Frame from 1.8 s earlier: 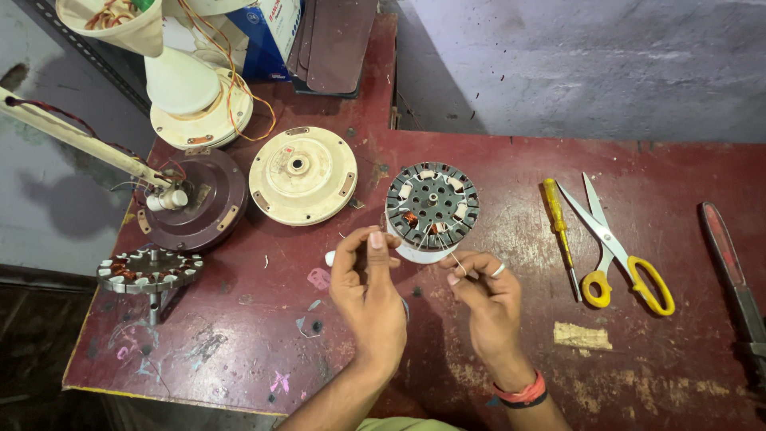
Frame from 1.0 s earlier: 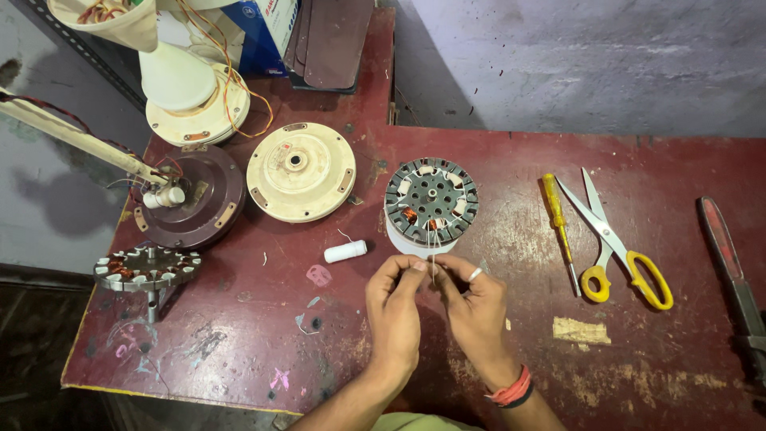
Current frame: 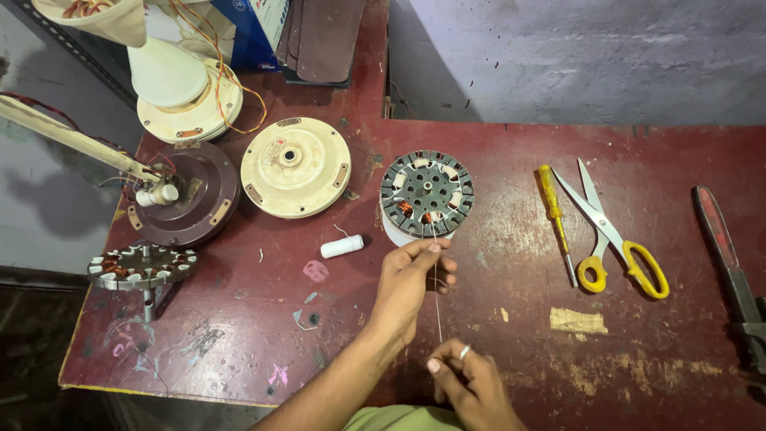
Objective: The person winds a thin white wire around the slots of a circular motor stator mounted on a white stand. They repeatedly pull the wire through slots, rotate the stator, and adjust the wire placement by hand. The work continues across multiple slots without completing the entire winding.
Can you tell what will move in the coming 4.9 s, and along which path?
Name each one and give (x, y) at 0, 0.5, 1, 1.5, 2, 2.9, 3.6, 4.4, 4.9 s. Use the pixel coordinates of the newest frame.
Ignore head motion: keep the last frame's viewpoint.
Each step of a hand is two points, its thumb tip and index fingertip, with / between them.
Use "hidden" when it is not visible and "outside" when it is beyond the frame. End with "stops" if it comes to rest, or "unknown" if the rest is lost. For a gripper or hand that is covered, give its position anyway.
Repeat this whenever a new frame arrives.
round slotted motor stator on white stand: (426, 193) (426, 193) (426, 193) (426, 193) (430, 192) (427, 196) (428, 194) (433, 174) (433, 173)
thin white wire: (437, 293) (437, 306) (466, 254) (442, 288) (458, 226) (444, 246) (442, 253) (444, 228) (464, 256)
left hand: (434, 247)/(450, 246) (439, 251)/(451, 248) (444, 254)/(456, 258) (436, 251)/(442, 258) (429, 239)/(423, 235) (435, 232)/(436, 222) (434, 228)/(433, 214) (438, 204)/(429, 194) (446, 254)/(454, 234)
right hand: (432, 363)/(433, 370) (447, 352)/(443, 363) (491, 262)/(485, 235) (440, 334)/(445, 365) (477, 235)/(478, 211) (415, 276)/(429, 274) (407, 275)/(428, 278) (421, 241)/(431, 248) (460, 282)/(457, 278)

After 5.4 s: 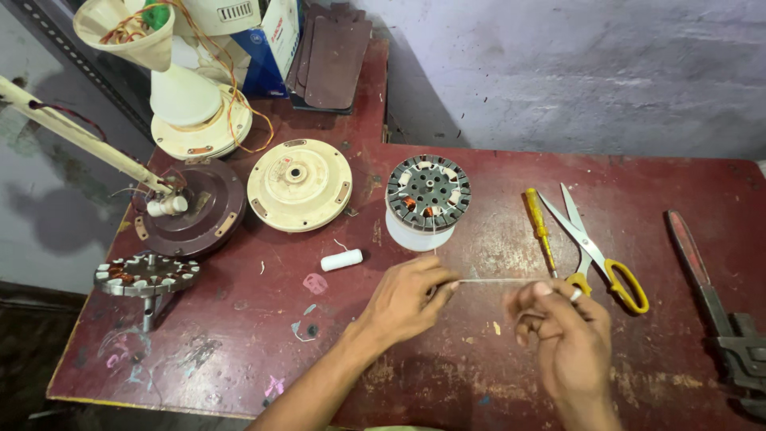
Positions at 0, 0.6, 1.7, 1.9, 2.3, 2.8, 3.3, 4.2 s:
thin white wire: (479, 281) (464, 284) (436, 224) (425, 215) (423, 208) (458, 217) (454, 210) (436, 227)
left hand: (454, 286)/(457, 279) (473, 343)/(485, 307) (426, 218)/(424, 219) (423, 200)/(424, 206) (420, 189)/(419, 195) (420, 205)/(422, 196) (387, 208)/(381, 208) (411, 198)/(403, 190)
right hand: (543, 292)/(524, 295) (534, 260)/(522, 246) (467, 246)/(442, 218) (450, 235)/(431, 218) (447, 216)/(428, 205) (464, 202)/(457, 197) (456, 199)/(451, 200) (439, 221)/(435, 214)

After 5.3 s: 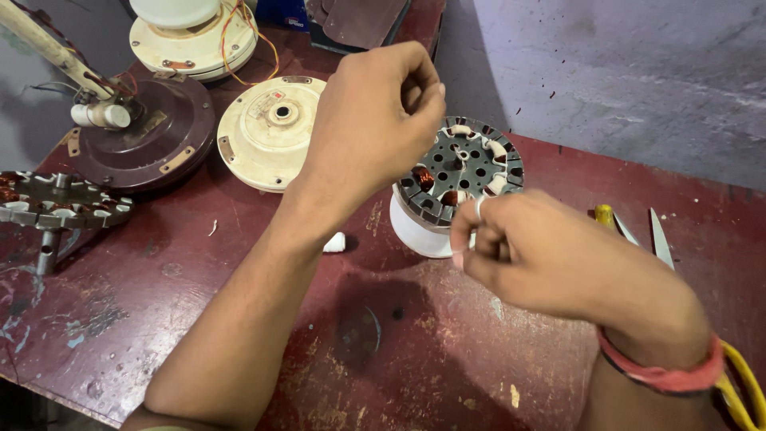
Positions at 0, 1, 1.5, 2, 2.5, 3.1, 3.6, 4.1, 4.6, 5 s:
thin white wire: (452, 168) (451, 168) (452, 190) (445, 216) (469, 173) (449, 192) (450, 268) (421, 307) (404, 289) (411, 297)
left hand: (433, 94)/(424, 97) (446, 95)/(437, 98) (423, 67)/(409, 75) (479, 147)/(476, 155) (456, 169)/(443, 193) (451, 168)/(438, 194) (439, 152)/(417, 169) (426, 241)/(425, 246) (408, 260)/(416, 262) (424, 278)/(422, 275)
right hand: (468, 262)/(458, 257) (481, 173)/(480, 160) (480, 322)/(453, 283) (461, 243)/(447, 216) (497, 167)/(486, 161) (457, 210)/(453, 179) (471, 409)/(460, 404) outside (458, 194)/(467, 194) (461, 195)/(459, 189)

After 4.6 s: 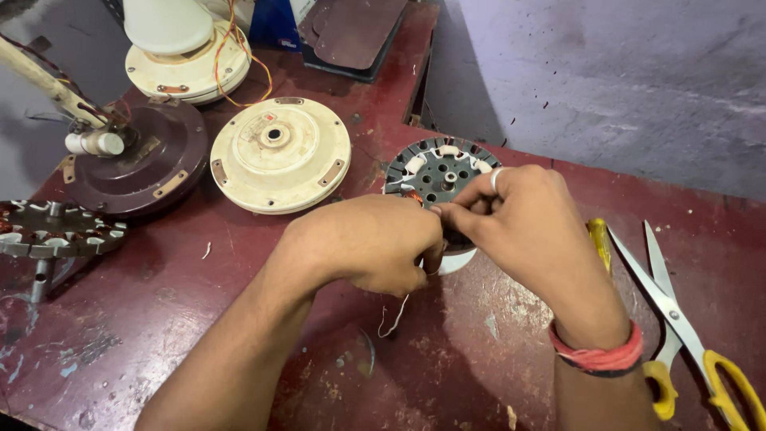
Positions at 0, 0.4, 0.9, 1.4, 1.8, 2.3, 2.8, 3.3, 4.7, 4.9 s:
thin white wire: (401, 308) (407, 316) (399, 314) (392, 316) (391, 316) (389, 308) (394, 311) (438, 292) (435, 261) (444, 269)
left hand: (404, 278)/(412, 280) (420, 296)/(418, 293) (414, 296)/(415, 292) (414, 298)/(414, 294) (407, 291)/(414, 292) (412, 292)/(424, 297) (416, 292)/(426, 301) (407, 296)/(425, 301) (438, 224)/(404, 188) (441, 221)/(422, 179)
right hand: (452, 211)/(461, 209) (455, 211)/(453, 205) (459, 225)/(455, 214) (461, 234)/(446, 213) (458, 233)/(449, 219) (465, 230)/(454, 217) (458, 229)/(456, 207) (451, 313)/(450, 306) (422, 346)/(456, 355) (477, 359)/(491, 361)

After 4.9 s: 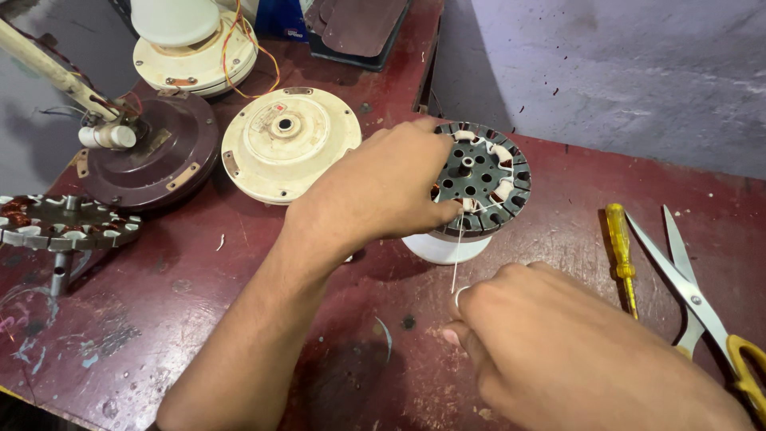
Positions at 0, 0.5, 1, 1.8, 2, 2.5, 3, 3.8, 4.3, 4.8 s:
round slotted motor stator on white stand: (467, 176) (465, 176) (465, 177) (465, 179) (465, 181) (465, 185) (471, 191) (473, 191) (462, 190) (457, 191)
thin white wire: (457, 257) (450, 260) (448, 263) (434, 267) (433, 268) (430, 288) (462, 312) (478, 309) (456, 299) (446, 295)
left hand: (454, 208)/(433, 167) (448, 212)/(443, 178) (450, 212)/(438, 177) (446, 209)/(442, 191) (441, 200)/(443, 191) (447, 225)/(450, 207) (464, 231)/(460, 205) (459, 230)/(443, 185) (452, 234)/(451, 226) (446, 229)/(441, 221)
right hand: (493, 346)/(506, 348) (469, 355)/(506, 361) (477, 361)/(489, 354) (386, 388)/(439, 383) (375, 392)/(430, 382) (360, 370)/(397, 373) (440, 355)/(442, 372) (487, 359)/(469, 390) (440, 352)/(455, 390) (416, 355)/(444, 390)

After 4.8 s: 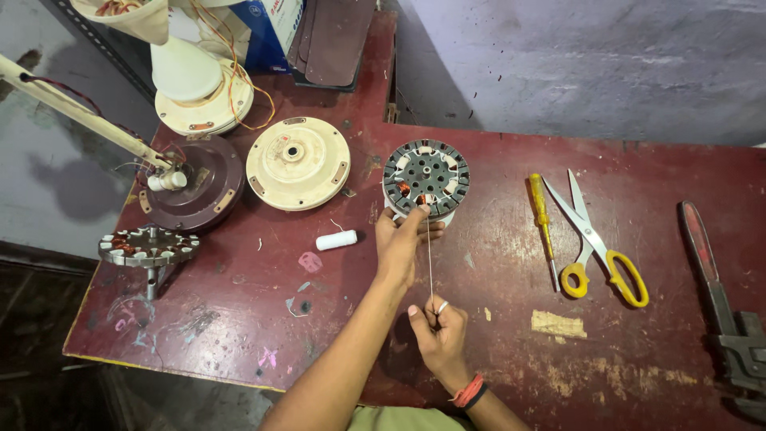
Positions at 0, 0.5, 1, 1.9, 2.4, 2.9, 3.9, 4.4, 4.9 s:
thin white wire: (430, 257) (431, 262) (432, 265) (440, 265) (468, 275) (466, 264) (443, 237) (448, 223) (450, 219)
left hand: (423, 208)/(419, 202) (427, 209)/(418, 201) (427, 211)/(415, 203) (428, 216)/(406, 210) (460, 271)/(461, 264) (448, 271)/(458, 236) (433, 231)/(435, 240) (436, 221)/(440, 224) (440, 221)/(450, 222)
right hand: (414, 305)/(437, 326) (413, 311)/(438, 332) (417, 310)/(441, 333) (432, 294)/(439, 322) (519, 295)/(511, 278) (501, 269)/(510, 238) (447, 252)/(451, 238) (454, 226)/(453, 219) (457, 227)/(455, 219)

